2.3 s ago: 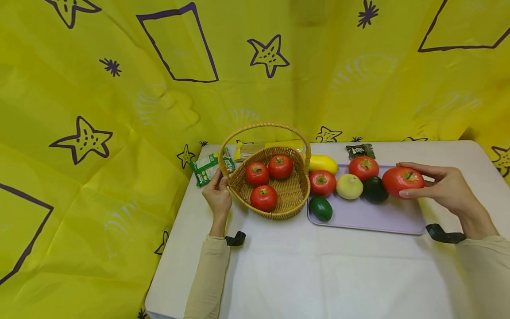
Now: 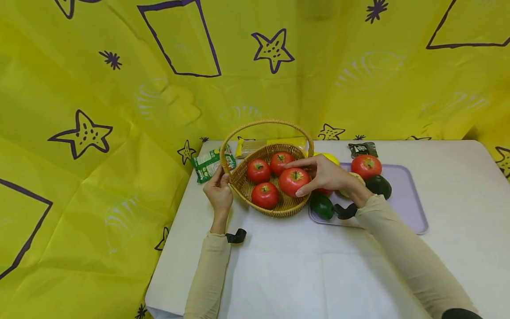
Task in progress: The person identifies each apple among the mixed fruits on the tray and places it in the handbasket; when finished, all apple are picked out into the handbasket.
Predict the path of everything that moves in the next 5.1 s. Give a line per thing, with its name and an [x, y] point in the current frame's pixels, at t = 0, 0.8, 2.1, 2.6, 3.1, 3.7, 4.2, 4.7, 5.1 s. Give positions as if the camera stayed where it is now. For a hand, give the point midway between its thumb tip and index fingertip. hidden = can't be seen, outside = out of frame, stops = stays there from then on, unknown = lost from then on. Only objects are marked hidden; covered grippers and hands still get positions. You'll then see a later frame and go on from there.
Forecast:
red apple: [325, 191] [325, 191] [325, 191] [325, 191] [325, 191] [325, 191] [325, 191] [325, 191] [330, 179]
right hand: [294, 180] [288, 186] [290, 193] [290, 192] [306, 186] [337, 172] [336, 178] [330, 181] [327, 180]

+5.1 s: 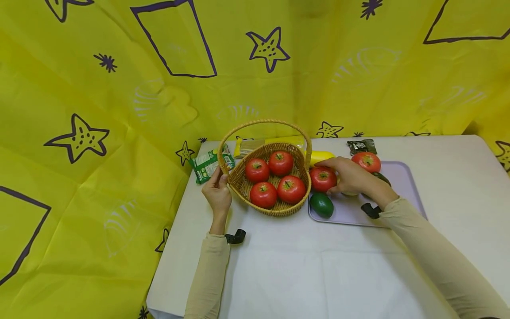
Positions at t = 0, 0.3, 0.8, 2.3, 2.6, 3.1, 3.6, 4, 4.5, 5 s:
red apple: [323, 179] [323, 179] [326, 176] [323, 173] [310, 176] [289, 177] [274, 172] [260, 172] [251, 173] [245, 174]
right hand: [326, 179] [326, 179] [329, 178] [325, 170] [313, 173] [292, 173] [275, 169] [262, 170] [252, 172] [245, 173]

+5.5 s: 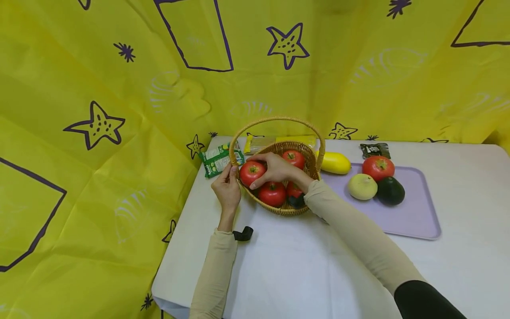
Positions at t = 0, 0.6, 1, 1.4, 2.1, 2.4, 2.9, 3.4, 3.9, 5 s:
right hand: [253, 173] [252, 174] [253, 177] [254, 173] [295, 170] [324, 173] [369, 157] [382, 163] [383, 162] [379, 164]

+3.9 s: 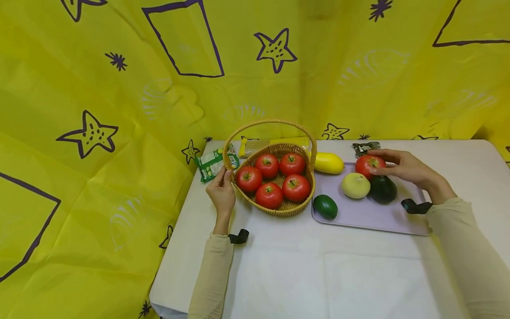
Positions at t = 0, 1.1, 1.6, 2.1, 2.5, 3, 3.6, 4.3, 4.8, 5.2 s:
red apple with yellowish top: [370, 167] [372, 167] [377, 160] [378, 154] [376, 152] [363, 158] [344, 166] [311, 178] [297, 179] [285, 173]
right hand: [375, 161] [371, 163] [381, 155] [382, 149] [382, 147] [370, 152] [347, 161] [316, 174] [300, 174] [286, 170]

